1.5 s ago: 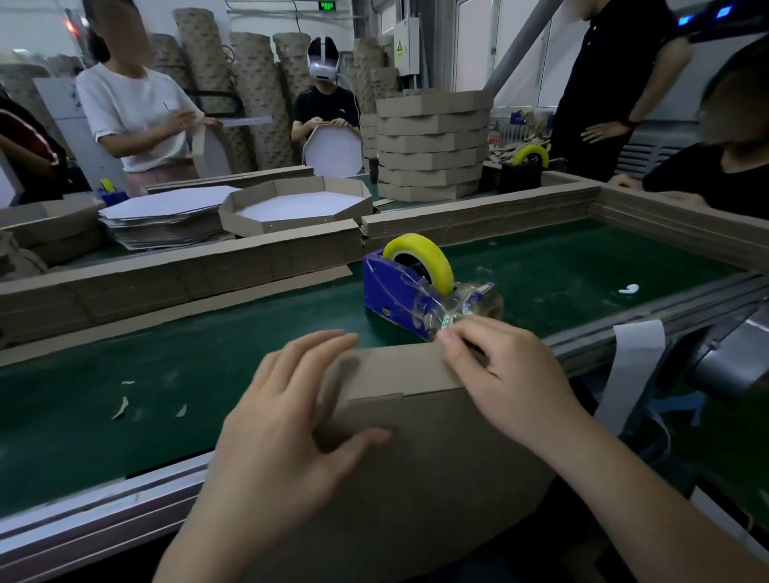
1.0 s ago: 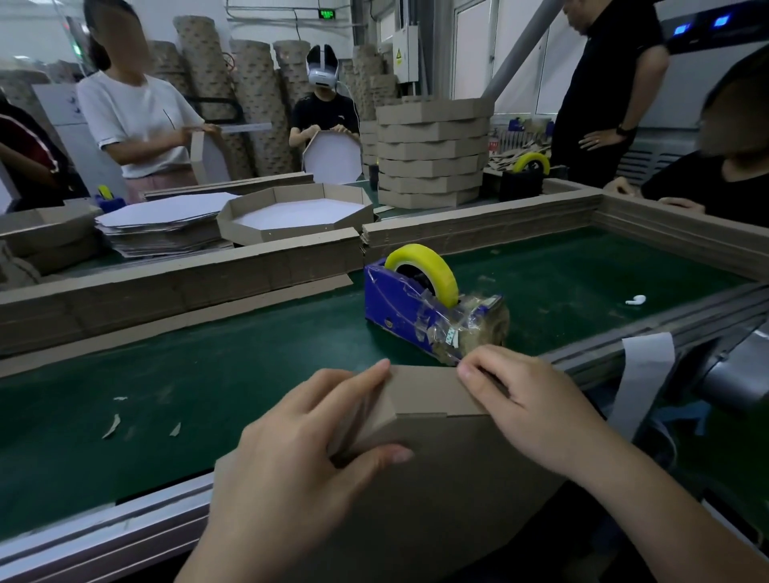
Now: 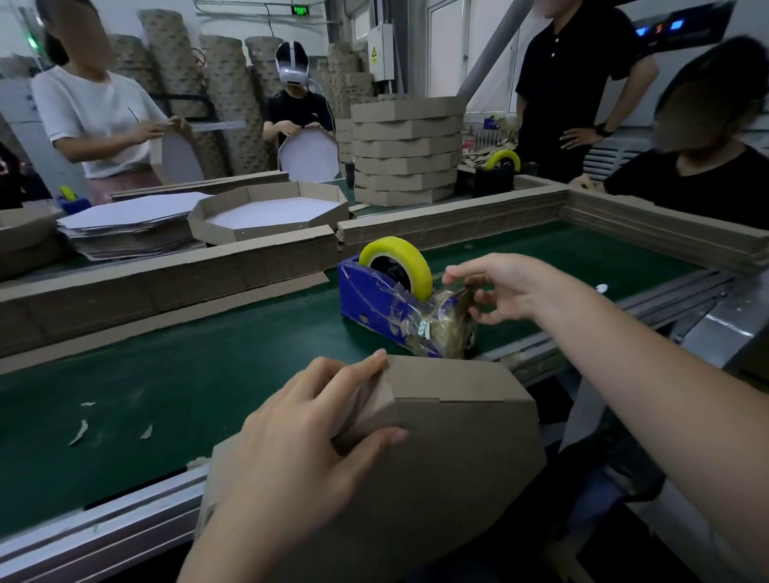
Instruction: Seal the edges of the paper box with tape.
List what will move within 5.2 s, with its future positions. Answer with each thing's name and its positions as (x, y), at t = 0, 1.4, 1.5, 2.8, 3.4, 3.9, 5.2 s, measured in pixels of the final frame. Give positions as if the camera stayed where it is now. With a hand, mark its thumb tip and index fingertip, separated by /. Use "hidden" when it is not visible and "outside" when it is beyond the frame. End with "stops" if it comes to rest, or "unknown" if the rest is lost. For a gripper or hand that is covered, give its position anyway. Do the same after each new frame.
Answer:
octagonal brown cardboard box: (384, 469) (388, 469) (386, 472) (383, 469) (381, 457) (377, 452) (376, 445)
clear tape strip: (442, 282) (407, 365) (394, 380) (390, 382) hidden hidden hidden
clear tape strip: hidden hidden hidden hidden hidden (445, 277) (462, 297)
left hand: (407, 434)/(389, 353) (394, 426)/(392, 348) (393, 429)/(392, 351) (387, 427)/(383, 401) (378, 420)/(374, 405) (381, 419)/(375, 402) (375, 414)/(369, 397)
right hand: (440, 280)/(442, 289) (405, 339)/(414, 359) (386, 367)/(398, 385) (385, 379)/(438, 382) (442, 281)/(444, 301) (448, 275)/(450, 279) (489, 306)/(507, 303)

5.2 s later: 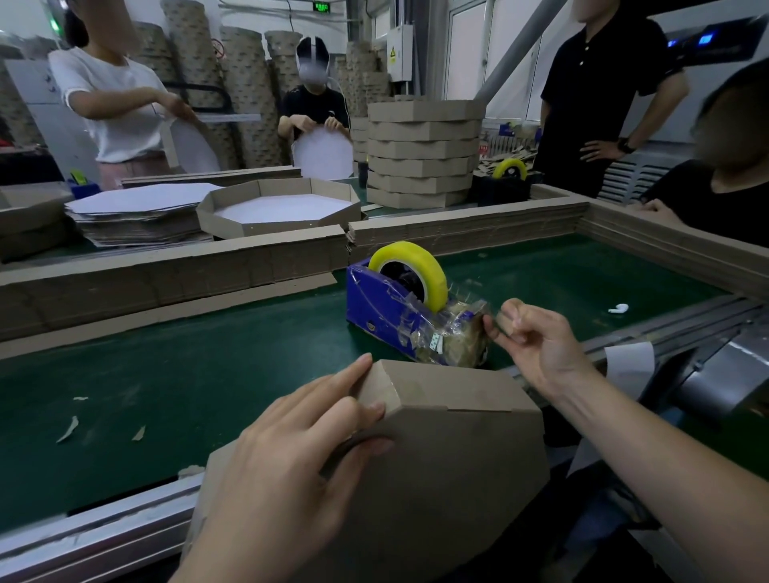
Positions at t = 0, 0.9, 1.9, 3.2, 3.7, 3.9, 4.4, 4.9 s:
octagonal brown cardboard box: (384, 475) (379, 491) (382, 502) (395, 503) (375, 516) (364, 523) (351, 518) (346, 516)
clear tape strip: (478, 310) (401, 363) (393, 397) hidden hidden hidden hidden hidden
left hand: (385, 440)/(379, 420) (396, 453)/(367, 426) (387, 457)/(372, 399) unknown
right hand: (507, 322)/(527, 320) (396, 343)/(412, 357) (382, 388)/(435, 390) (435, 382)/(440, 391) (402, 402)/(384, 381) (370, 414)/(361, 374) (379, 376)/(378, 375) (368, 382)/(371, 376)

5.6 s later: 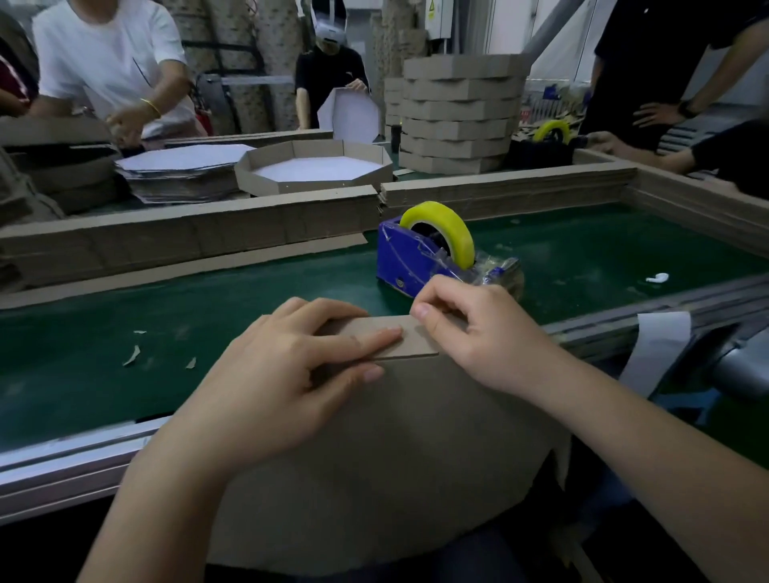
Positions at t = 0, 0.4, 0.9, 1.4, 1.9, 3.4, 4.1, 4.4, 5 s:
octagonal brown cardboard box: (373, 445) (375, 445) (370, 438) (371, 422) (373, 415) (379, 418) (380, 419) (377, 423) (361, 428)
clear tape strip: hidden hidden (490, 251) (503, 250) (512, 267) (411, 332) (413, 336) (409, 339) (393, 340)
left hand: (380, 362)/(405, 329) (393, 343)/(410, 320) (397, 334)/(410, 310) (390, 325)/(408, 306) (390, 322)/(408, 306) (393, 331)/(401, 322) (399, 341)/(412, 319) (394, 333)/(423, 316) (416, 309)/(381, 333)
right hand: (410, 308)/(413, 323) (450, 249)/(445, 268) (492, 251)/(491, 258) (514, 251)/(526, 259) (535, 274)/(559, 280) (419, 321)/(405, 347) (421, 331)/(403, 357) (419, 336)/(402, 359) (386, 359)/(385, 389)

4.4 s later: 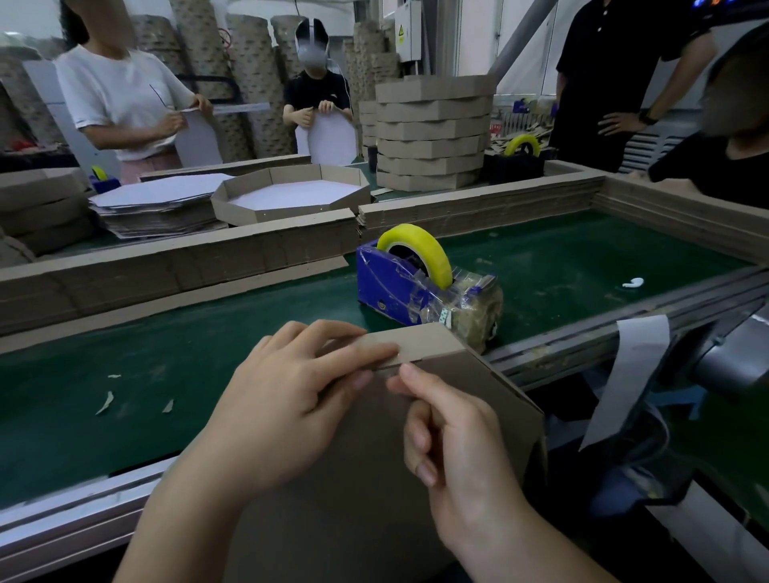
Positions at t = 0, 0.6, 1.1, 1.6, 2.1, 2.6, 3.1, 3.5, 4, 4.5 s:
octagonal brown cardboard box: (358, 463) (341, 469) (336, 470) (311, 491) (382, 468) (386, 474) (377, 469) (361, 452) (369, 444) (371, 438)
clear tape strip: (387, 370) (370, 373) hidden hidden hidden hidden hidden hidden hidden hidden
clear tape strip: hidden hidden hidden hidden hidden hidden hidden hidden (470, 266) (485, 282)
left hand: (369, 367)/(400, 345) (390, 341)/(359, 366) (371, 370)/(355, 377) (395, 410)/(362, 363) (367, 412)/(365, 351) (404, 389)/(420, 363) (381, 390)/(399, 362) (371, 371)/(388, 347) (380, 366)/(397, 345) (382, 363)/(399, 341)
right hand: (396, 367)/(381, 392) (365, 392)/(365, 425) (362, 405)/(370, 447) (387, 363)/(381, 351) (454, 343)/(439, 339) (419, 353)/(412, 345) (418, 349)/(416, 349) (471, 252)/(467, 268) (477, 266)/(485, 272) (509, 292)/(531, 302)

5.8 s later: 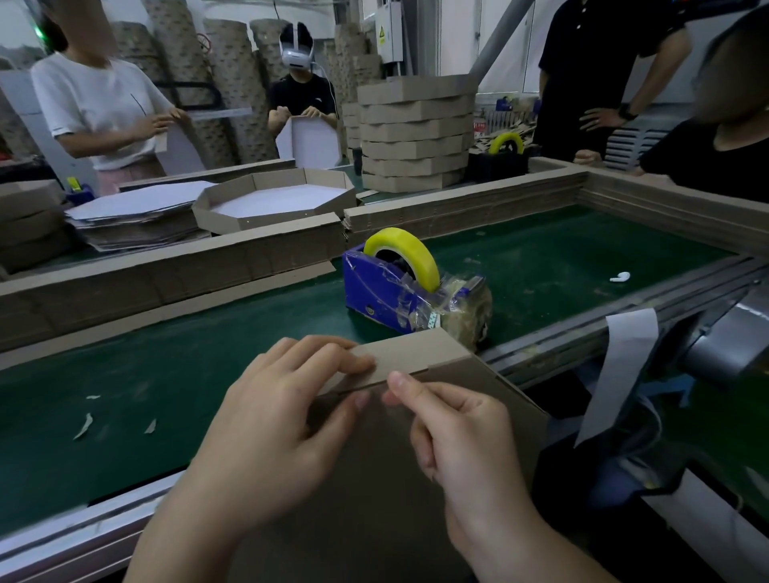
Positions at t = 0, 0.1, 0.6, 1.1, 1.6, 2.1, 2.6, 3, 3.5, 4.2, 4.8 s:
octagonal brown cardboard box: (358, 466) (356, 467) (350, 470) (345, 471) (314, 502) (343, 471) (349, 475) (356, 472) (361, 468) (362, 476) (366, 457)
left hand: (367, 394)/(371, 374) (366, 396)/(365, 367) (398, 367)/(383, 384) (385, 387)/(369, 399) (394, 415)/(364, 373) (312, 405)/(324, 344) (343, 393)/(368, 367) (368, 388)/(392, 364) (367, 386)/(391, 360) (384, 389)/(405, 361) (382, 384)/(400, 364)
right hand: (389, 373)/(379, 406) (388, 375)/(381, 410) (377, 405)/(372, 426) (377, 433)/(380, 475) (402, 382)/(379, 336) (437, 338)/(409, 329) (380, 356)/(360, 338) (395, 335)/(372, 340) (395, 323)/(373, 328) (458, 260)/(461, 267) (470, 263)/(488, 271)

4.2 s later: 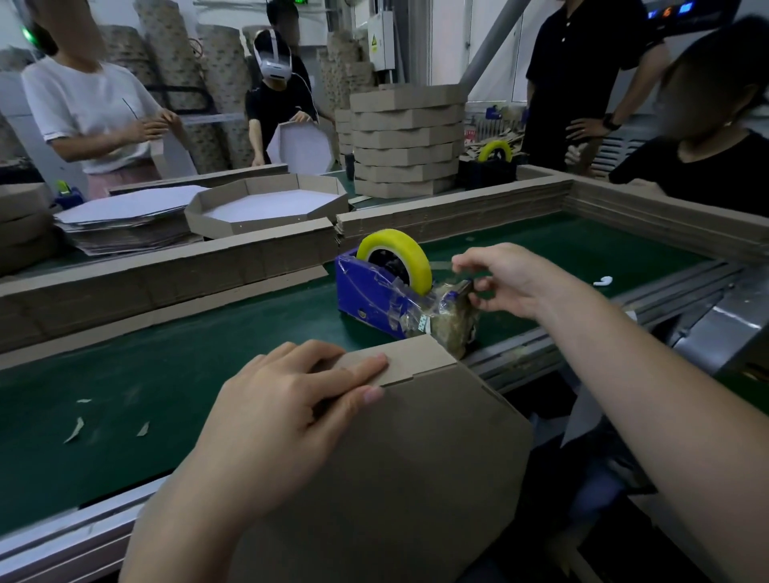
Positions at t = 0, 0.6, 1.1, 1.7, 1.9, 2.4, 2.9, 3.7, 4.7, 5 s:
octagonal brown cardboard box: (354, 469) (359, 452) (364, 445) (364, 449) (362, 453) (354, 459) (349, 463) (331, 461) (327, 454) (325, 451)
clear tape strip: (442, 264) (452, 265) (466, 282) (469, 298) (487, 314) (390, 377) (388, 374) (371, 373) hidden hidden
left hand: (376, 386)/(396, 360) (374, 381)/(391, 363) (381, 373)/(396, 356) (387, 375)/(402, 356) (393, 379)/(405, 357) (379, 386)/(388, 372) (375, 392)/(388, 374) (379, 351)/(361, 364) (357, 420)/(345, 368) (355, 414)/(339, 359)
right hand: (448, 263)/(450, 271) (459, 267)/(477, 274) (477, 286)/(495, 296) (479, 307)/(498, 320) (492, 313)/(506, 318) (379, 386)/(392, 402) (394, 374)/(402, 415) (370, 393)/(378, 416) (433, 263)/(434, 271) (440, 277)/(441, 292)

